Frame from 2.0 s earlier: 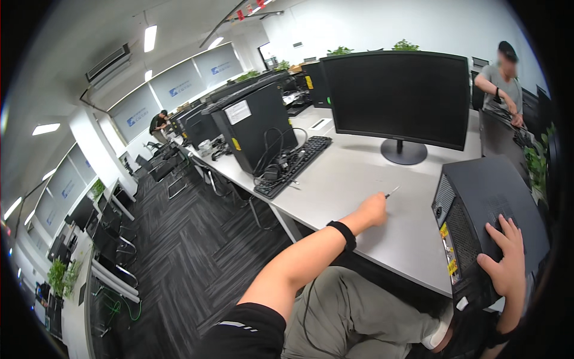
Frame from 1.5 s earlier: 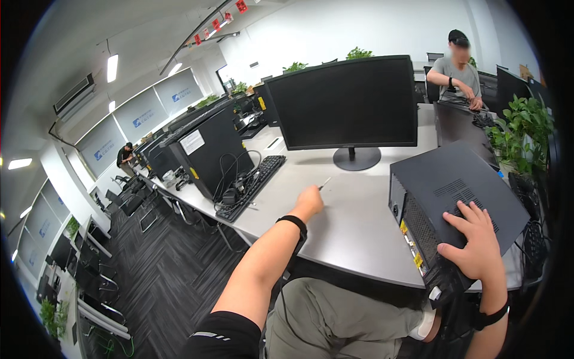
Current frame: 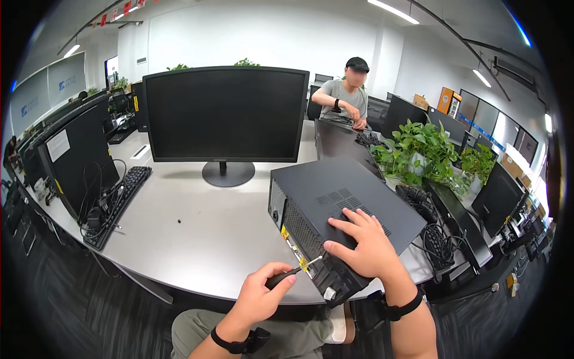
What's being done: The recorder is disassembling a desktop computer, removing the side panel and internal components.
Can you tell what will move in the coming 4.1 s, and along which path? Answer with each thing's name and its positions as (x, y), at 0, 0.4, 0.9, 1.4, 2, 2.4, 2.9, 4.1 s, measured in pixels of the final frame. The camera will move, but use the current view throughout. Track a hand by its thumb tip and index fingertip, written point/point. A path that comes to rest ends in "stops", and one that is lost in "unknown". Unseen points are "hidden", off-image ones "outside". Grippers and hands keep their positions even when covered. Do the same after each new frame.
black-handled screwdriver: (291, 273) (283, 269) (308, 288) (312, 287) (313, 287) (312, 283) (314, 291) (317, 287)
left hand: (292, 277)/(289, 270) (284, 276)/(279, 269) (304, 294)/(303, 285) (309, 295)/(307, 286) (312, 290)/(308, 282) (304, 284)/(303, 285) (312, 299)/(307, 289) (303, 292)/(297, 288)
right hand: (328, 248)/(334, 222) (337, 242)/(340, 222) (347, 235)/(345, 221) stops

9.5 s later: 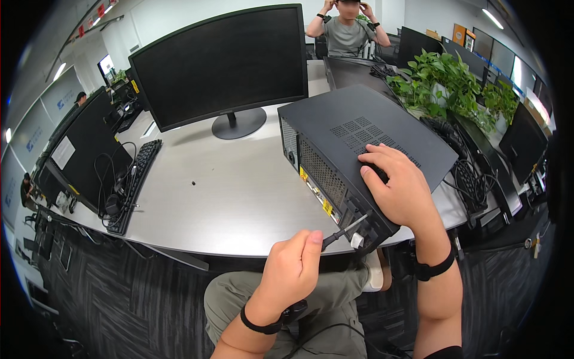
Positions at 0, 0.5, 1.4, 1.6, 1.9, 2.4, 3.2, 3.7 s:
black-handled screwdriver: (335, 236) (331, 230) (371, 205) (363, 200) (363, 212) (311, 193) (181, 188) (191, 184)
small black screw: (368, 215) (356, 209) hidden hidden hidden hidden hidden hidden
left hand: (321, 236)/(318, 247) (323, 230)/(325, 243) (361, 213)/(356, 206) (365, 209)/(355, 206) (364, 213)/(357, 200) (321, 203)/(324, 211) (190, 190)/(192, 192) (201, 191)/(196, 191)

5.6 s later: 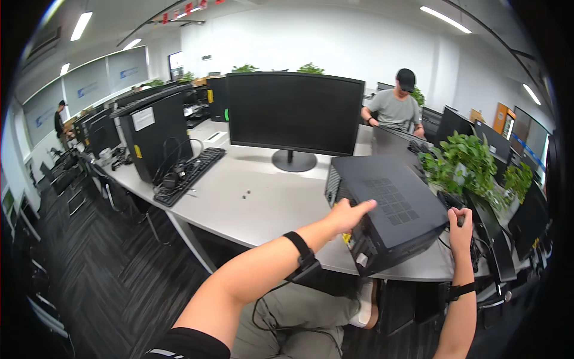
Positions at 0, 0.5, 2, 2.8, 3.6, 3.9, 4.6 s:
black-handled screwdriver: (460, 219) (461, 226) (451, 238) (450, 235) (471, 238) (461, 243) (462, 253)
black desktop computer case: (383, 216) (389, 216) (401, 218) (399, 212) (402, 218) (399, 222) (403, 223)
black vented side panel: (390, 197) (394, 199) (409, 209) (406, 205) (414, 203) (405, 205) (410, 207)
left hand: (372, 201)/(357, 206) (379, 211)/(369, 211) (240, 197)/(238, 196) (200, 191)/(194, 181) (402, 212)/(383, 213) (386, 214)/(372, 226) (376, 212)/(373, 217)
right hand: (450, 212)/(454, 212) (454, 221)/(458, 225) (448, 227)/(444, 228) (446, 225)/(443, 225) (467, 229)/(469, 232) (455, 235)/(461, 236) (459, 241)/(460, 243)

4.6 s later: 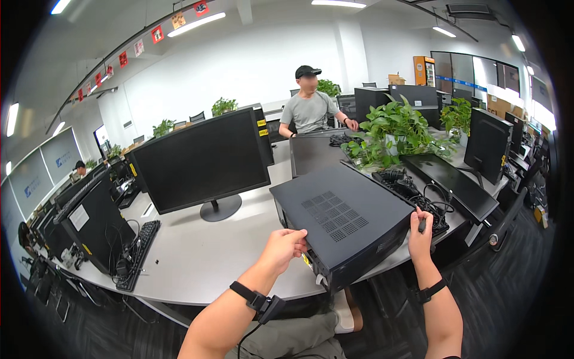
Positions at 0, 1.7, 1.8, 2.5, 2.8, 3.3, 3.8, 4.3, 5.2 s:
black-handled screwdriver: (422, 223) hidden hidden (416, 217) (418, 214) (432, 238) (422, 273) (404, 284) (383, 304)
black vented side panel: (342, 209) (345, 208) (340, 207) (303, 189) (218, 201) (190, 243) (209, 265) (212, 262) (208, 252)
left hand: (305, 231)/(305, 237) (293, 215)/(289, 221) (288, 212)/(283, 216) (237, 188)/(248, 185) (158, 212)/(167, 207) (135, 248)/(143, 245) (161, 268)/(164, 265) (158, 269)/(162, 264) (149, 264)/(152, 263)
right hand: (414, 214)/(417, 215) (410, 215)/(409, 217) (405, 213)/(404, 215) (404, 210)/(403, 214) (404, 208)/(403, 213) (421, 233)/(422, 235) (409, 271)/(411, 272) (386, 284)/(387, 281) (366, 310)/(369, 305)

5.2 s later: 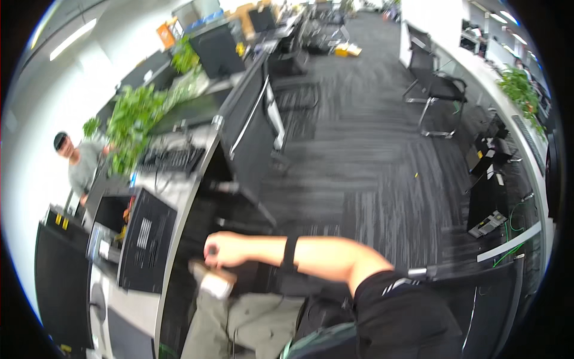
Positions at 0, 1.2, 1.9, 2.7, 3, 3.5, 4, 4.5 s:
black-handled screwdriver: (213, 250) (150, 257) (159, 218) (159, 224) (160, 226) (154, 228) (156, 257) (157, 266)
black vented side panel: (130, 337) (138, 343) (133, 348) stops
left hand: outside outside (154, 337)/(154, 335) (143, 301)/(121, 285) (145, 297)/(124, 280) (139, 287)/(123, 275) (139, 293)/(124, 285) (145, 304)/(124, 296)
right hand: (204, 268)/(205, 262) (140, 271)/(138, 271) (152, 229)/(146, 219) (156, 233)/(145, 224) (159, 234)/(145, 225) (150, 235)/(143, 228) (147, 255)/(142, 251) (150, 269)/(147, 263)

